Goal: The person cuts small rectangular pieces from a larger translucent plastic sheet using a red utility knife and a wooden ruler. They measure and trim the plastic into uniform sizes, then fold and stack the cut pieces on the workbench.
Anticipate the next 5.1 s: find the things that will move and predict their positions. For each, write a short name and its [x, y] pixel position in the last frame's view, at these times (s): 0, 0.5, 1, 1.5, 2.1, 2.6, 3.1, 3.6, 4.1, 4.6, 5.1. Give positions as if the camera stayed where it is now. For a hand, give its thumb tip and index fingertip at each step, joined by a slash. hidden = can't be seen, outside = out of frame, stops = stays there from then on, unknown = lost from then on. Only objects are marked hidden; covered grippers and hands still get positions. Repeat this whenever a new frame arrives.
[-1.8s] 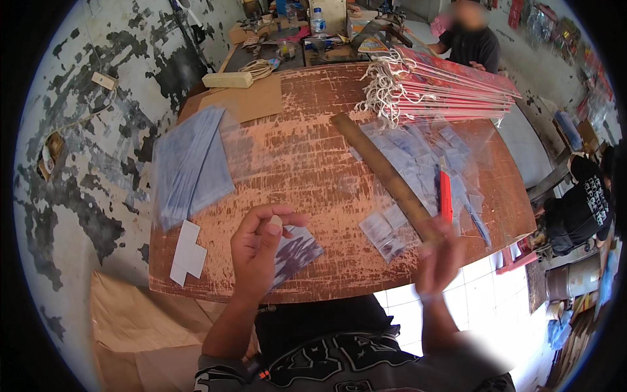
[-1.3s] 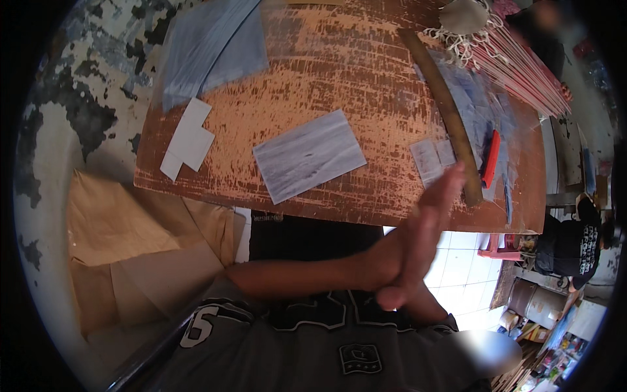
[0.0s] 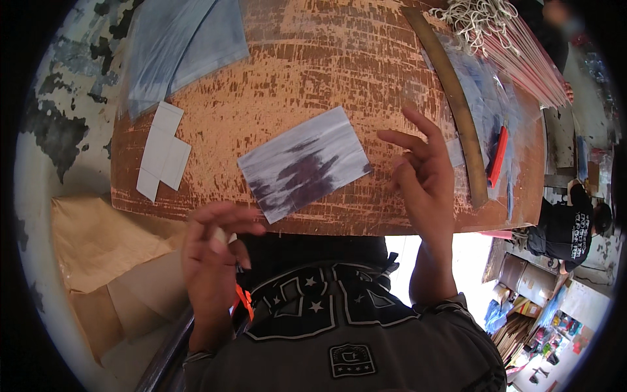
small rectangular translucent plastic stack: [305, 163] [307, 166] [308, 165] [304, 165] [308, 165] [308, 161] [318, 65] [315, 67] [320, 61] [332, 84] [335, 93]
left hand: [228, 246]/[237, 207] [222, 232]/[223, 186] [222, 229]/[224, 183] [211, 229]/[218, 181] [209, 223]/[220, 178] [239, 204]/[231, 168] [264, 84]/[256, 87] [281, 87]/[277, 79] [272, 76]/[273, 66] [273, 93]/[280, 87] [276, 117]/[280, 96]
right hand: [400, 163]/[407, 115] [394, 161]/[396, 108] [386, 161]/[393, 108] [379, 149]/[386, 109] [362, 143]/[357, 128] [370, 137]/[364, 129] [385, 67]/[385, 58] [378, 75]/[375, 68] [389, 71]/[388, 68] [414, 87]/[408, 92] [427, 105]/[419, 104]

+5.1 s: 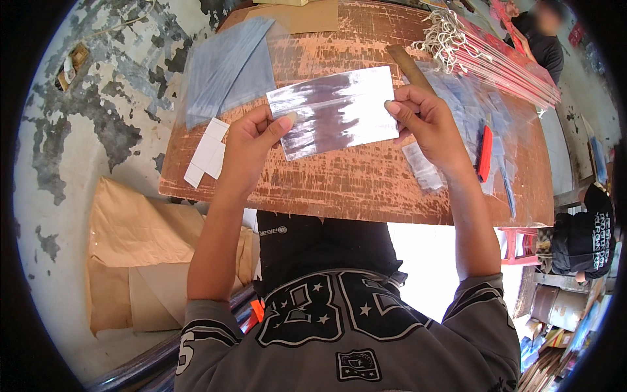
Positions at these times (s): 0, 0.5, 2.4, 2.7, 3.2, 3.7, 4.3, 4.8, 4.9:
small rectangular translucent plastic stack: [334, 112] [342, 130] [307, 129] [305, 119] [318, 118] [319, 137] [326, 136] [325, 145] [321, 150]
left hand: [289, 119]/[294, 110] [295, 139]/[300, 129] [268, 146]/[273, 134] [268, 148]/[274, 132] [282, 160]/[291, 143] [286, 136]/[299, 135] [312, 141]/[311, 147] [303, 140]/[314, 141] [300, 141]/[311, 144]
right hand: [391, 106]/[389, 109] [395, 126]/[388, 123] [347, 126]/[348, 126] [336, 111]/[333, 117] [345, 118]/[343, 131] [348, 128]/[350, 144] [355, 130]/[350, 138] [346, 139]/[349, 150] [341, 141]/[344, 151]

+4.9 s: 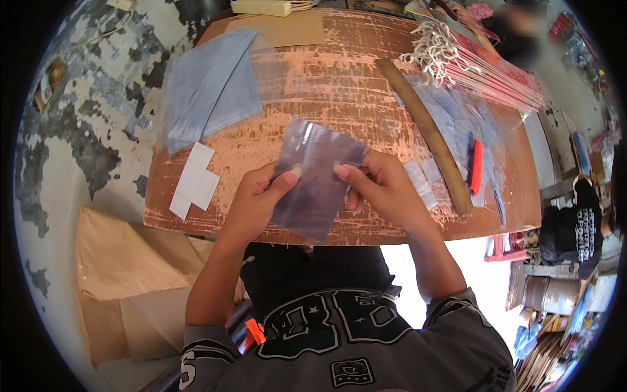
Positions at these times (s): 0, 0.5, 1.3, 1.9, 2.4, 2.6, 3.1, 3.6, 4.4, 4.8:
small rectangular translucent plastic stack: [316, 178] [305, 168] [297, 163] [308, 168] [300, 178] [311, 188] [326, 206] [345, 156] [345, 145] [349, 155]
left hand: [294, 170]/[304, 170] [283, 160]/[302, 158] [271, 156]/[293, 153] [287, 164]/[298, 163] [280, 170]/[293, 170] [288, 179]/[298, 178] [317, 198]/[317, 198] [290, 151]/[293, 150] [293, 142]/[285, 126] [286, 137]/[287, 146]
right hand: [339, 170]/[340, 178] [328, 195]/[324, 197] [335, 192]/[325, 195] [345, 172]/[350, 179] [383, 165]/[384, 179] [380, 163]/[373, 154] [350, 172]/[340, 171] [390, 131]/[381, 141] [393, 126]/[383, 130] [397, 132]/[387, 133]

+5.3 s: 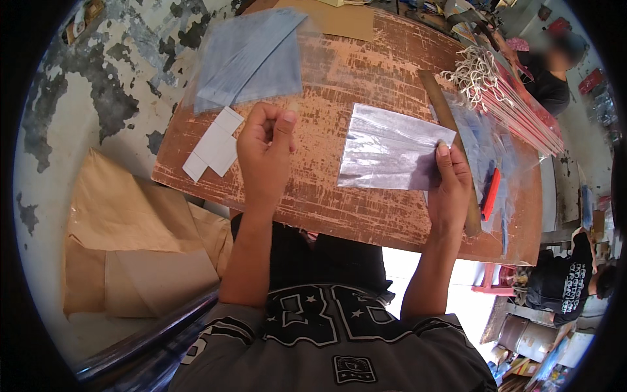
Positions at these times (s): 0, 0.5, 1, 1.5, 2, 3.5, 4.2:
small rectangular translucent plastic stack: [397, 149] [396, 152] [371, 161] [370, 156] [370, 155] [338, 149] [350, 153]
left hand: [294, 111]/[289, 124] [328, 146]/[331, 117] [332, 142]/[338, 136] [324, 141]/[332, 133] [324, 135]/[335, 130] [301, 132]/[305, 128] [322, 132]/[324, 132]
right hand: [443, 145]/[432, 144] [442, 148]/[433, 137] [422, 148]/[408, 143] [415, 151]/[399, 151] [416, 146]/[398, 145] [424, 173]/[417, 175] [390, 196]/[388, 178]

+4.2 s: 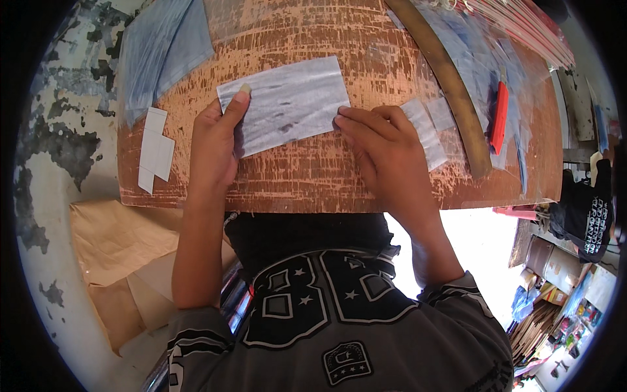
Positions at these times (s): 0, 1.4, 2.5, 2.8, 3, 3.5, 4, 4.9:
left hand: [245, 91]/[254, 87] [247, 141]/[235, 136] [242, 147]/[236, 141] [241, 145]/[234, 140] [240, 145]/[234, 140] [243, 145]/[236, 140] [240, 145]/[235, 140] [234, 146]/[232, 139]
right hand: [356, 144]/[345, 121] [355, 136]/[348, 125] [368, 123]/[358, 108] [374, 123]/[361, 109] [368, 127]/[362, 112] [362, 128]/[360, 111] [366, 127]/[362, 111] [367, 126]/[361, 115]

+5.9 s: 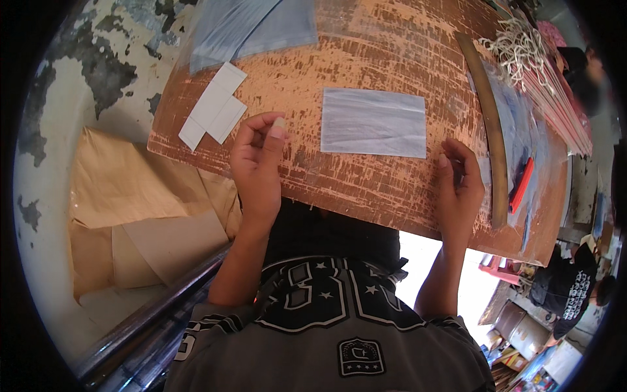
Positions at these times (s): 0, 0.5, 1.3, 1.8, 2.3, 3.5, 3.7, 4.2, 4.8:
long brown ruler: [492, 123] [492, 123] [489, 124] [489, 130] [458, 137] [373, 109] stops
left hand: [277, 127]/[276, 116] [337, 181]/[409, 144] [365, 330]/[391, 316] [371, 135]/[373, 126] [371, 139]/[373, 126] [372, 151]/[376, 117] [371, 152]/[376, 118] [369, 154]/[375, 119] [371, 158]/[378, 123]
right hand: [446, 158]/[449, 143] [325, 303]/[322, 226] [497, 210]/[508, 202] [492, 210]/[507, 198] [477, 207]/[463, 210] [356, 216]/[400, 170] [355, 200]/[400, 158] [360, 211]/[397, 168] [364, 206]/[398, 171]

